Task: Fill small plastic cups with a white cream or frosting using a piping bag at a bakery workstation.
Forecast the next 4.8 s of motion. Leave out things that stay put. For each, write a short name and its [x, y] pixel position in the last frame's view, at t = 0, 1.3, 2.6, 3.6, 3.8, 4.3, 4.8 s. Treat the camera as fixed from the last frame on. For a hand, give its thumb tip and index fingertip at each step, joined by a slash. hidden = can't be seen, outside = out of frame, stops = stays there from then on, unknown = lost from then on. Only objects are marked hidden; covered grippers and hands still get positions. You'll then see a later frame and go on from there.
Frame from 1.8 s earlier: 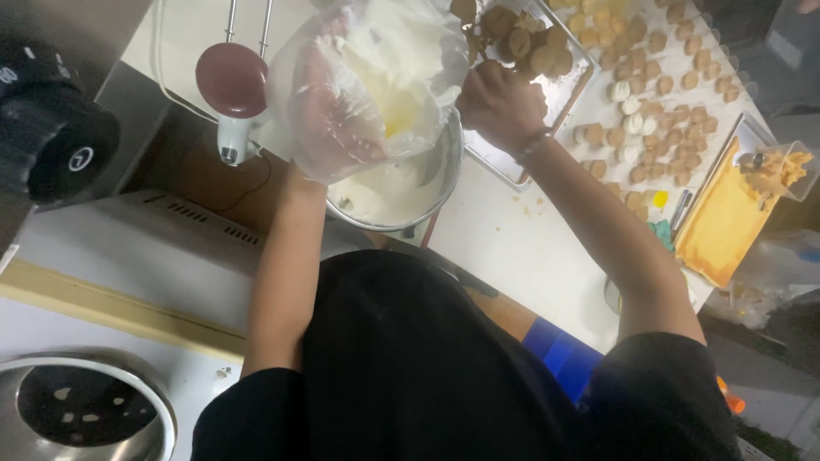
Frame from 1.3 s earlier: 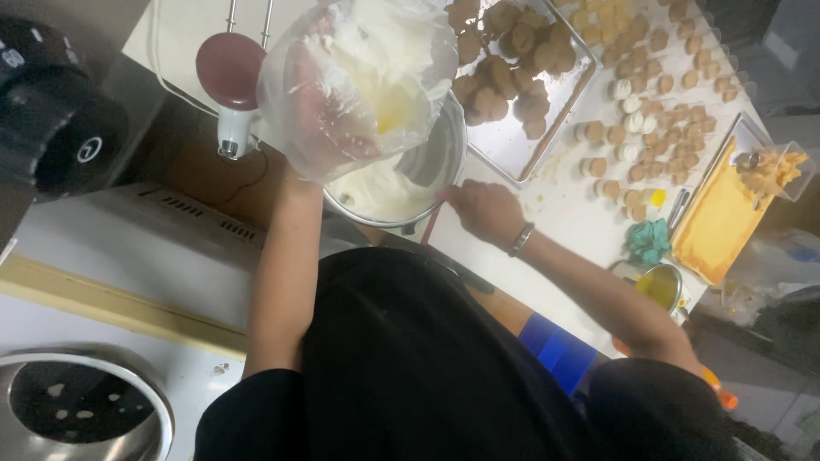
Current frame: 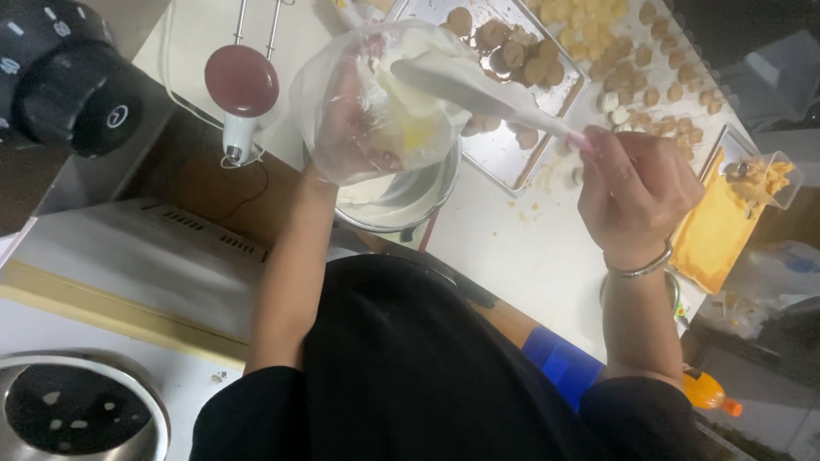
clear plastic piping bag: [381, 102] [375, 83] [399, 98] [377, 86] [385, 87] [371, 84] [363, 87]
spatula with pink handle: [512, 105] [415, 196] [549, 107] [482, 153] [438, 154] [418, 205] [490, 181]
left hand: [401, 177]/[377, 38] [394, 156]/[339, 36] [421, 165]/[390, 35] [406, 153]/[343, 21] [408, 151]/[344, 16] [398, 150]/[338, 26] [392, 152]/[335, 28]
right hand: [585, 141]/[592, 131] [441, 199]/[428, 189] [623, 143]/[633, 138] [530, 177]/[521, 168] [476, 173]/[463, 159] [444, 209]/[438, 204] [544, 198]/[536, 187]

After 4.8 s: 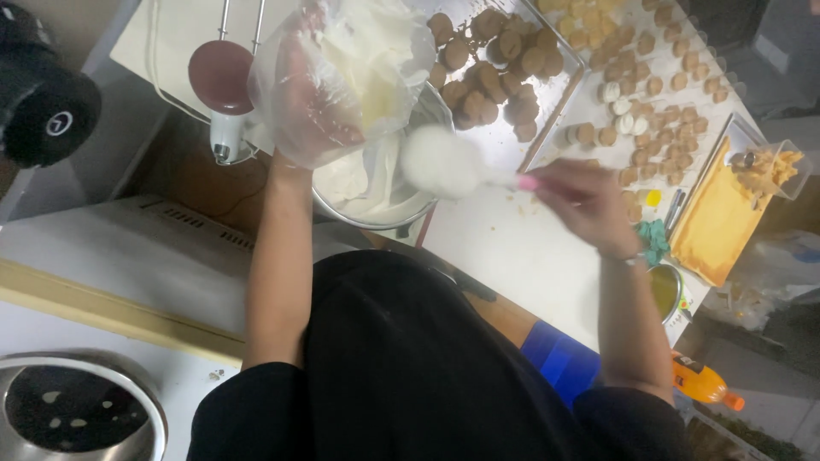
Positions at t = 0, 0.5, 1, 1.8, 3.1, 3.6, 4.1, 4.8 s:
clear plastic piping bag: [341, 79] [374, 93] [373, 87] [339, 75] [330, 89] [267, 78] [303, 116] [299, 47]
spatula with pink handle: [480, 174] [502, 106] [566, 102] [400, 191] [480, 108] [380, 177] [368, 115] [368, 115]
left hand: [375, 146]/[310, 18] [398, 165]/[362, 29] [397, 158]/[337, 27] [376, 147]/[315, 24] [361, 153]/[319, 27] [399, 100]/[401, 27] [457, 96]/[468, 49] [291, 45]/outside
right hand: [536, 191]/[528, 180] [574, 136]/[584, 135] [592, 154]/[588, 141] [438, 192]/[419, 188] [548, 147]/[551, 136] [427, 206]/[414, 191] [575, 232]/[592, 229] [613, 240]/[629, 238]

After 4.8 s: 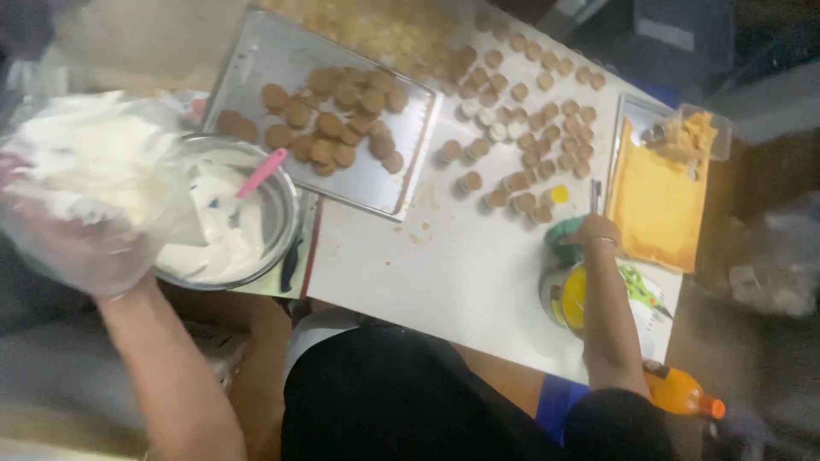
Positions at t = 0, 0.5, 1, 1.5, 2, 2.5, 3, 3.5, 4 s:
clear plastic piping bag: [92, 186] [104, 222] [101, 229] [89, 231] [95, 213] [93, 198] [128, 179] [121, 173] [122, 183]
left hand: [73, 187]/[74, 144] [139, 256]/[52, 178] [146, 278]/[67, 186] [136, 275]/[49, 201] [89, 245]/[18, 208] [59, 188]/[66, 173] [14, 194]/[13, 169] [14, 181]/[12, 153] [181, 215]/[146, 174]
right hand: [559, 236]/[577, 229] [214, 119]/[175, 146] [171, 137]/[140, 141] [194, 162]/[166, 105] [165, 127]/[147, 95] [236, 184]/[222, 142] [215, 181]/[199, 157] [203, 145]/[204, 135] [147, 155]/[145, 152]

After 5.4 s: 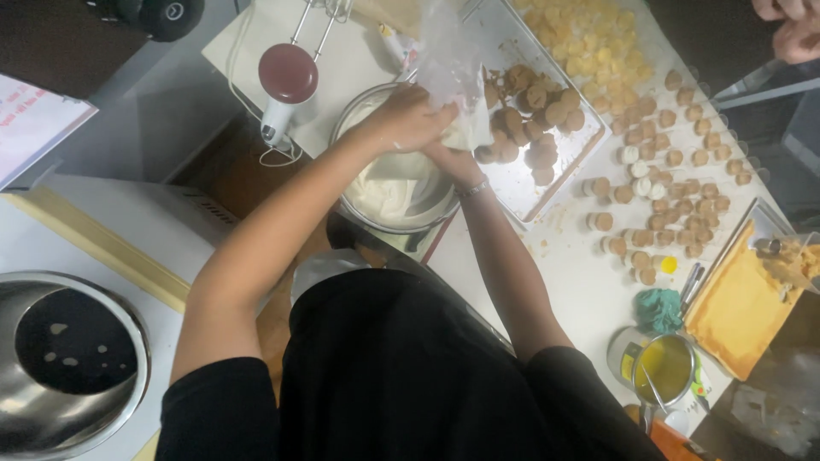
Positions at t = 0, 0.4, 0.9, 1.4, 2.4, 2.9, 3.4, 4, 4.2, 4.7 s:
clear plastic piping bag: [448, 109] [474, 133] [551, 194] [549, 214] [653, 287] [663, 300] [664, 292] [657, 317] [649, 342] [677, 386]
small plastic dessert cup: hidden hidden hidden hidden [587, 225] [587, 225] [587, 225] [565, 218] [569, 264] [580, 314]
left hand: [454, 107]/[449, 106] [454, 130]/[457, 114] [370, 160]/[379, 144] [360, 175]/[368, 159] [528, 248]/[534, 236] [607, 145]/[621, 122] [600, 135]/[614, 118] [601, 227]/[608, 198] [599, 273]/[608, 246] [601, 329]/[623, 307]
right hand: [413, 138]/[427, 93] [469, 139]/[462, 125] [564, 180]/[536, 185] [567, 198]/[545, 207] [683, 295]/[680, 294] [688, 309]/[693, 301] [685, 297]/[698, 290] [684, 324]/[687, 316] [675, 345]/[678, 338] [731, 398]/[714, 398]

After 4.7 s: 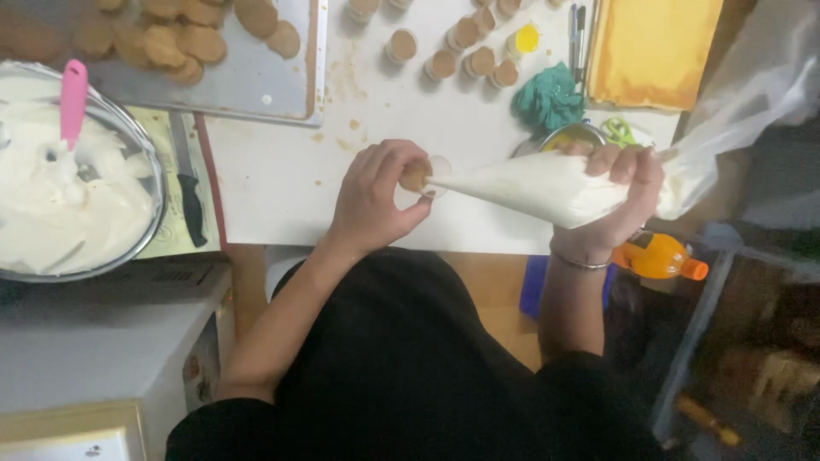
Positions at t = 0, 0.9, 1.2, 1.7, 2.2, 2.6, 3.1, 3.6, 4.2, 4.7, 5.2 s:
clear plastic piping bag: [577, 186] [594, 216] [598, 216] [576, 187] [580, 221] [590, 223] [604, 212] [605, 207] stops
small plastic dessert cup: [425, 175] [452, 207] [457, 211] [475, 206] [426, 140] [443, 70] [463, 15] stops
bunch of small plastic cups: outside outside outside outside outside outside outside outside outside [475, 98] [453, 101]
left hand: [426, 195]/[421, 158] [451, 224]/[451, 191] [456, 224]/[456, 192] [470, 225]/[464, 182] [421, 157]/[419, 128] [432, 97]/[430, 62] outside outside outside [449, 129]/[473, 120] [433, 118]/[446, 112]
right hand: [654, 156]/[623, 176] [663, 191]/[619, 216] [674, 191]/[628, 215] [637, 156]/[622, 171] [608, 193]/[607, 216] [622, 195]/[615, 218] [632, 181]/[637, 208] [635, 181]/[631, 201] [635, 174]/[636, 199] [630, 176]/[636, 202] [629, 173]/[633, 195]

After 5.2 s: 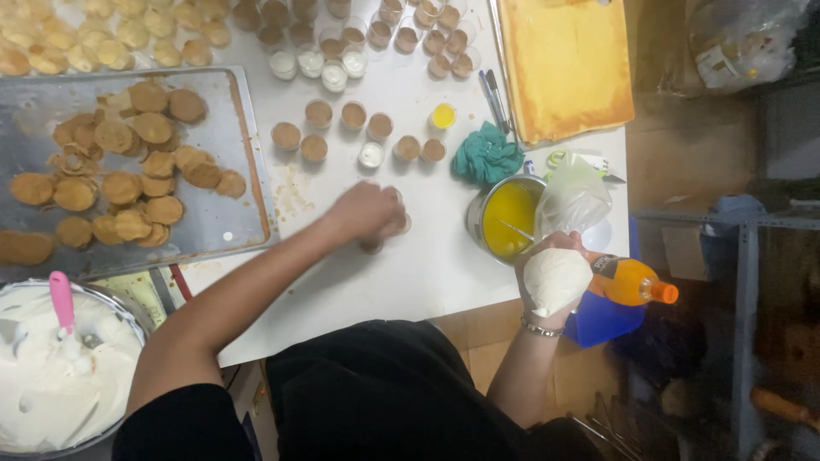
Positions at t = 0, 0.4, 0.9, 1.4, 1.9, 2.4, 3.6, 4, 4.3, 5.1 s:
clear plastic piping bag: [559, 269] [560, 269] [565, 262] [571, 258] [574, 263] [575, 260] [607, 297] [599, 274] [602, 273] [592, 268]
bunch of small plastic cups: [448, 58] [448, 58] [448, 58] [457, 59] [456, 58] [446, 89] [400, 201] stops
bunch of small plastic cups: [423, 15] [423, 15] [423, 15] [423, 15] [423, 15] [423, 15] [423, 15] [423, 15] [423, 15] outside
left hand: [384, 225]/[396, 215] [435, 83]/[435, 48] [462, 68]/[471, 55] [455, 68]/[458, 62] [455, 69]/[451, 67] [437, 99]/[450, 89] [351, 185]/[349, 165] [436, 107]/[441, 94] [453, 2]/outside [445, 7]/[446, 9]
right hand: [576, 234]/[584, 257] [581, 236]/[580, 252] [590, 233]/[582, 251] [593, 226]/[598, 252] [594, 230]/[603, 255] [599, 236]/[601, 250] [604, 279]/[619, 275] [589, 252]/[601, 251] [594, 255]/[605, 254] [595, 249]/[609, 254]

